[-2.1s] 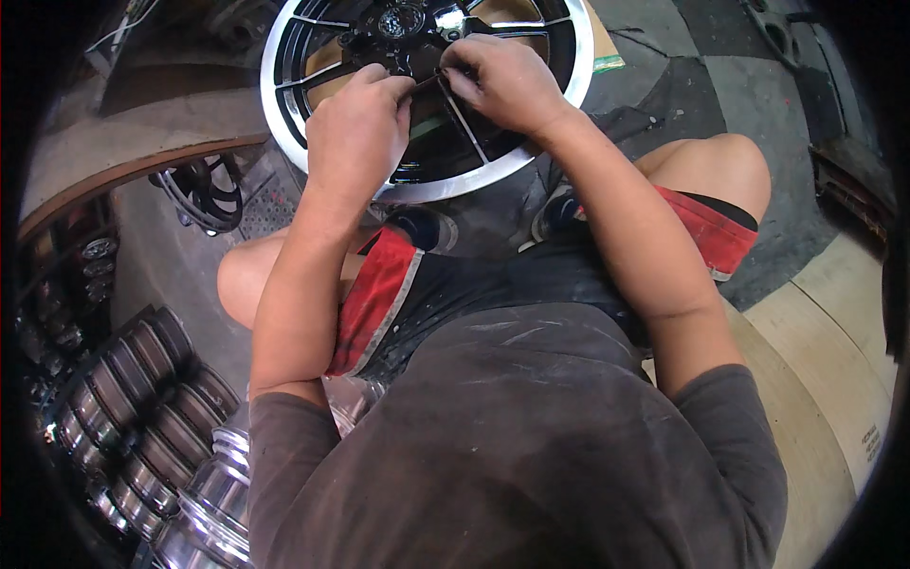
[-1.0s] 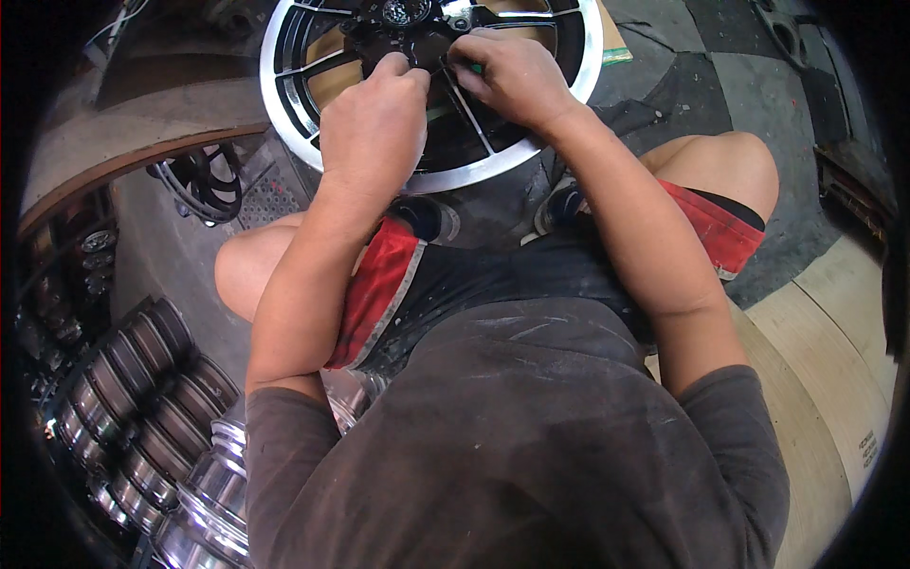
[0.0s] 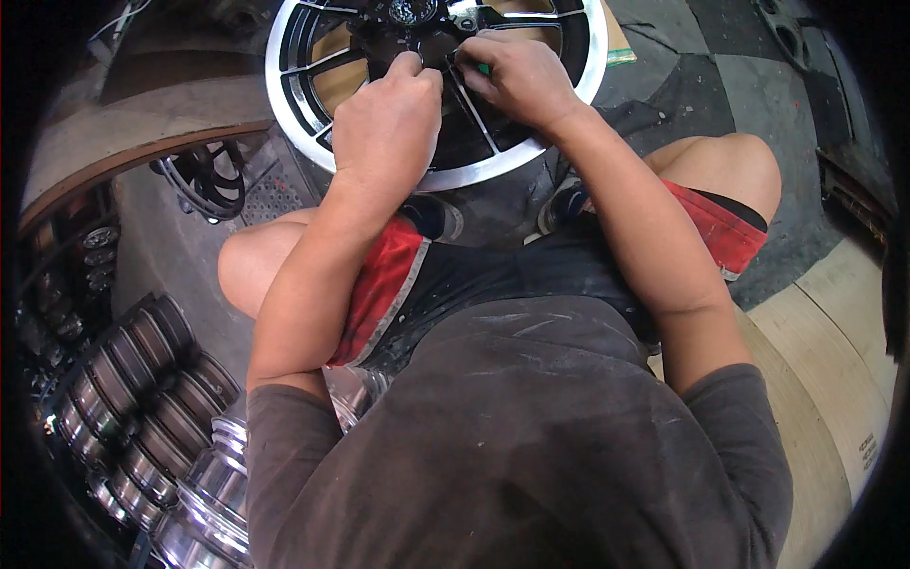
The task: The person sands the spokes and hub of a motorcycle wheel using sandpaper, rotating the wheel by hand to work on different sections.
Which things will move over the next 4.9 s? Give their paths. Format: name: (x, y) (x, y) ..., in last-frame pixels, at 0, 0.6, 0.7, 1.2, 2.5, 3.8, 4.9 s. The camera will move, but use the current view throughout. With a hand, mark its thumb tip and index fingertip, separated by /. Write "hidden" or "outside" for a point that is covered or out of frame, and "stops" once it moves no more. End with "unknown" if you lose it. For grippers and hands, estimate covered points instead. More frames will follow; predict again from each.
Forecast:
folded strip of sandpaper: (448, 67) (451, 69) (451, 71) (455, 81) (478, 131) (487, 146) (492, 18)
left hand: (421, 97)/(420, 95) (423, 97)/(426, 91) (421, 101)/(431, 86) (428, 101)/(433, 94) (449, 135)/(450, 128) (460, 145)/(460, 138) (459, 102)/(466, 88)
right hand: (462, 70)/(464, 57) (464, 70)/(465, 59) (466, 73)/(466, 61) (471, 84)/(471, 74) (508, 126)/(500, 117) (519, 142)/(511, 133) outside

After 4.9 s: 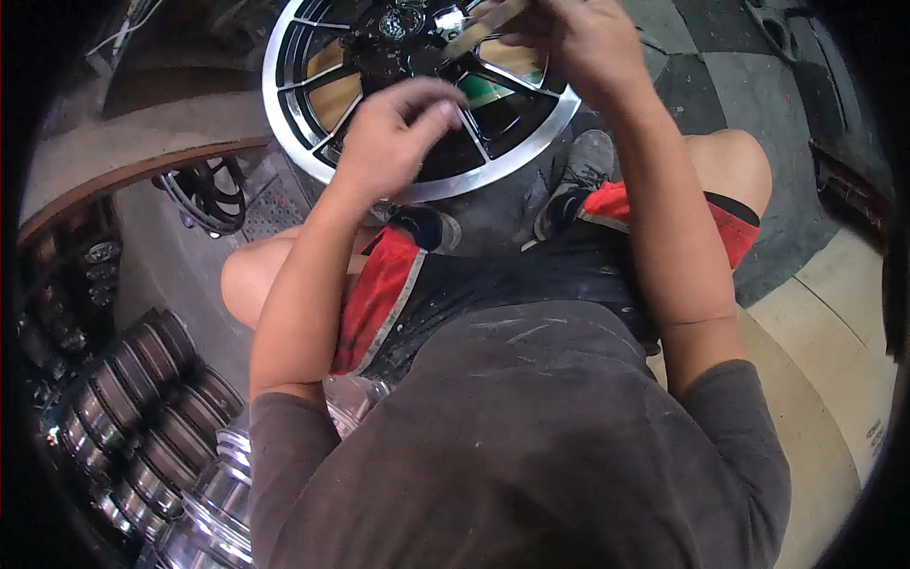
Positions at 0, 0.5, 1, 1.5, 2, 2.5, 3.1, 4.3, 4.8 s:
folded strip of sandpaper: (481, 30) (541, 7) (542, 6) (571, 130) (535, 214) (534, 219) (569, 138) (491, 79) (491, 79)
left hand: (452, 113)/(459, 99) (439, 151)/(454, 145) (478, 186)/(476, 145) (485, 198)/(481, 164) (455, 229)/(467, 184) (457, 239)/(463, 195) (492, 217)/(488, 156) (453, 190)/(447, 127) (481, 211)/(447, 93)
right hand: outside/(496, 1) outside/(513, 3) (516, 1)/(506, 18) (541, 93)/(539, 68) (521, 189)/(525, 153) (514, 191)/(524, 164) (549, 110)/(558, 87) (496, 89)/(489, 73) (479, 84)/(483, 74)

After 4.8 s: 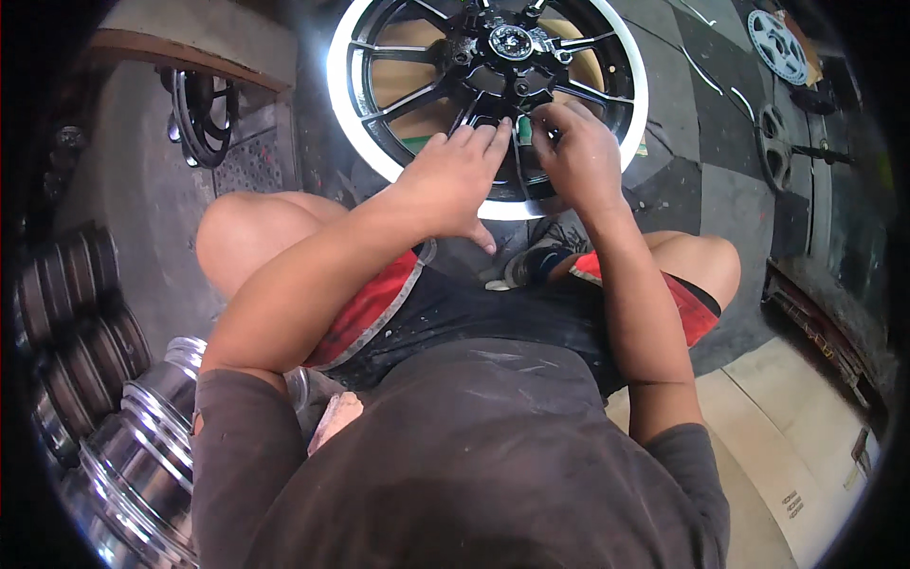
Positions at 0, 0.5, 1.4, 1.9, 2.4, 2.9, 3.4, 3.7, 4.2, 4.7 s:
folded strip of sandpaper: (546, 127) (543, 125) (542, 126) (539, 131) (536, 136) (544, 129) (536, 139) (542, 133) (538, 161) (540, 171)
left hand: (487, 241)/(502, 122) (478, 227)/(500, 117) stops
right hand: (535, 127)/(540, 120) (529, 121)/(537, 115) (528, 122)/(535, 115) (531, 130)/(537, 127) (528, 128)/(532, 130) (532, 126)/(540, 121) (542, 146)/(553, 147) (535, 131)/(542, 126) (549, 174)/(555, 169) (552, 188)/(555, 180)

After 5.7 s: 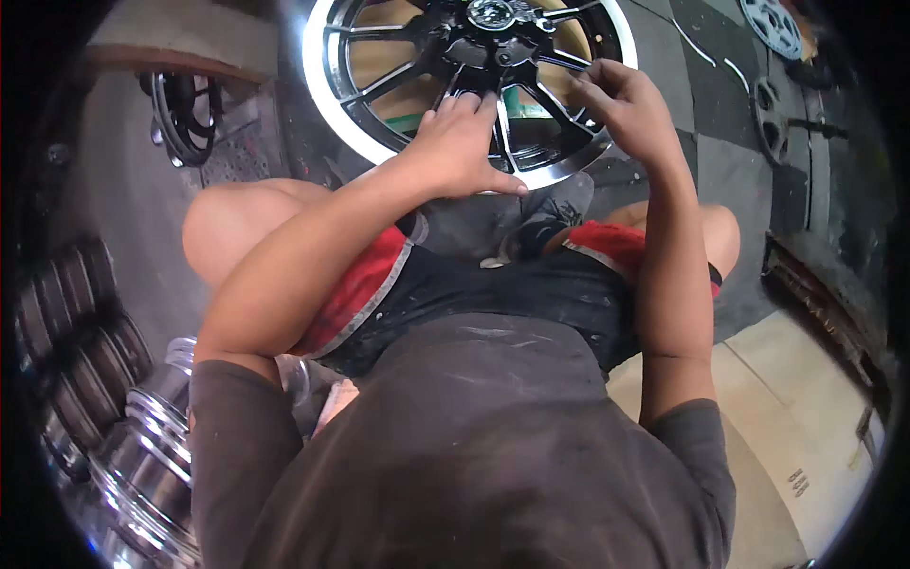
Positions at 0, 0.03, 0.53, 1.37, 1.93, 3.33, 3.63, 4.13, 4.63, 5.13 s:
folded strip of sandpaper: (582, 88) (582, 91) (601, 102) (582, 118) (533, 139) (473, 83) (472, 82) (469, 82) (470, 87) (464, 102)
left hand: (515, 193)/(489, 97) (512, 194)/(489, 101) (494, 197)/(500, 136) (441, 186)/(463, 137) (477, 127)/(472, 127) (446, 99)/(449, 86) (446, 92)/(453, 86) (443, 97)/(447, 85) (440, 97)/(446, 95) (437, 116)/(446, 104)
right hand: (577, 86)/(584, 93) (574, 85)/(582, 92) (591, 73)/(596, 81) (577, 84)/(575, 74) (540, 102)/(542, 97) (490, 96)/(489, 81) (487, 103)/(481, 82) (484, 108)/(477, 86) (483, 114)/(475, 89) (483, 126)/(473, 107)

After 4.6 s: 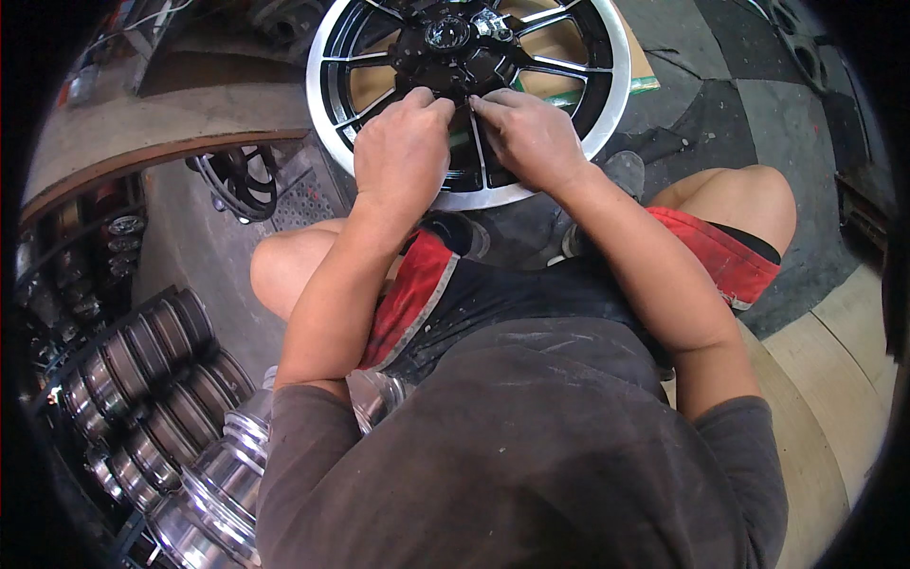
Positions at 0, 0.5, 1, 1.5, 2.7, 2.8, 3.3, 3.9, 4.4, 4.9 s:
folded strip of sandpaper: (464, 104) (468, 117) (468, 110) (472, 121) (471, 131) (474, 132) (486, 158) (484, 156) (485, 171) (488, 187)
left hand: (435, 123)/(441, 119) (444, 139)/(449, 125) (442, 131)/(447, 124) (445, 131)/(447, 122) (445, 138)/(451, 128) (447, 136)/(453, 127) (456, 157)/(461, 152) (452, 152)/(457, 147) (453, 167)/(458, 162) (455, 181)/(455, 178)
right hand: (488, 124)/(472, 103) (495, 135)/(481, 119) (494, 130)/(478, 111) (500, 136)/(487, 120) (494, 129)/(499, 124) (494, 130)/(499, 124) (503, 154)/(506, 153) (500, 153)/(501, 149) (505, 168)/(507, 164) (511, 184)/(508, 175)

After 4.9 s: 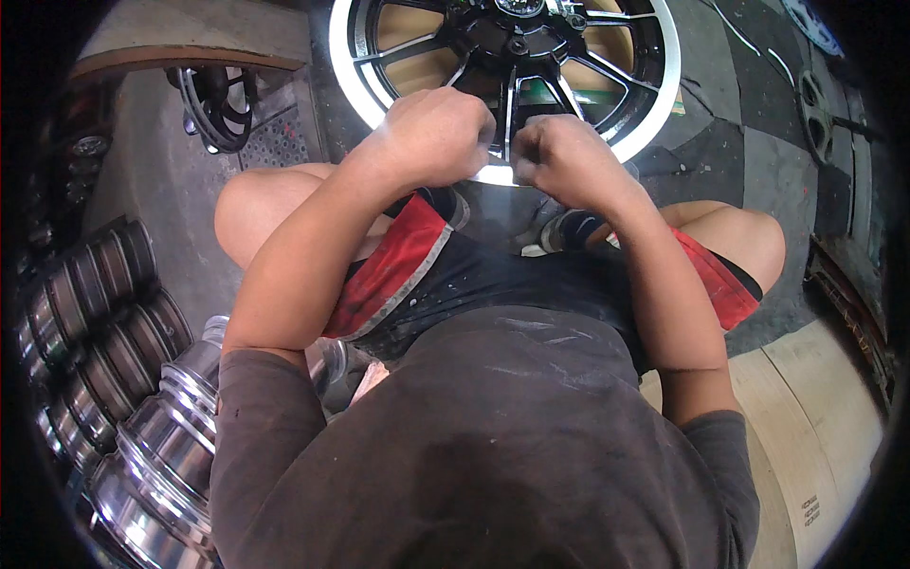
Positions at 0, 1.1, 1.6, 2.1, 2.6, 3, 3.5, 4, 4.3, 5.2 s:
folded strip of sandpaper: (502, 161) (672, 38) (653, 40) (583, 66) (569, 85) (564, 87) (560, 89) (562, 84) (558, 84) (546, 104)
left hand: (471, 146)/(470, 143) (520, 182)/(540, 135) (490, 183)/(530, 152) (512, 169)/(519, 104) (504, 195)/(514, 79) (504, 188)/(516, 79) (506, 187)/(513, 81) (508, 186)/(513, 82) (507, 186)/(512, 83) (506, 182)/(507, 87)
right hand: (526, 163)/(523, 154) (669, 48)/(646, 46) (652, 35)/(639, 16) (579, 71)/(582, 56) (551, 82)/(558, 75) (548, 80)/(554, 73) (548, 84)/(554, 80) (544, 77)/(553, 75) (543, 76)/(553, 76) (543, 104)/(550, 97)

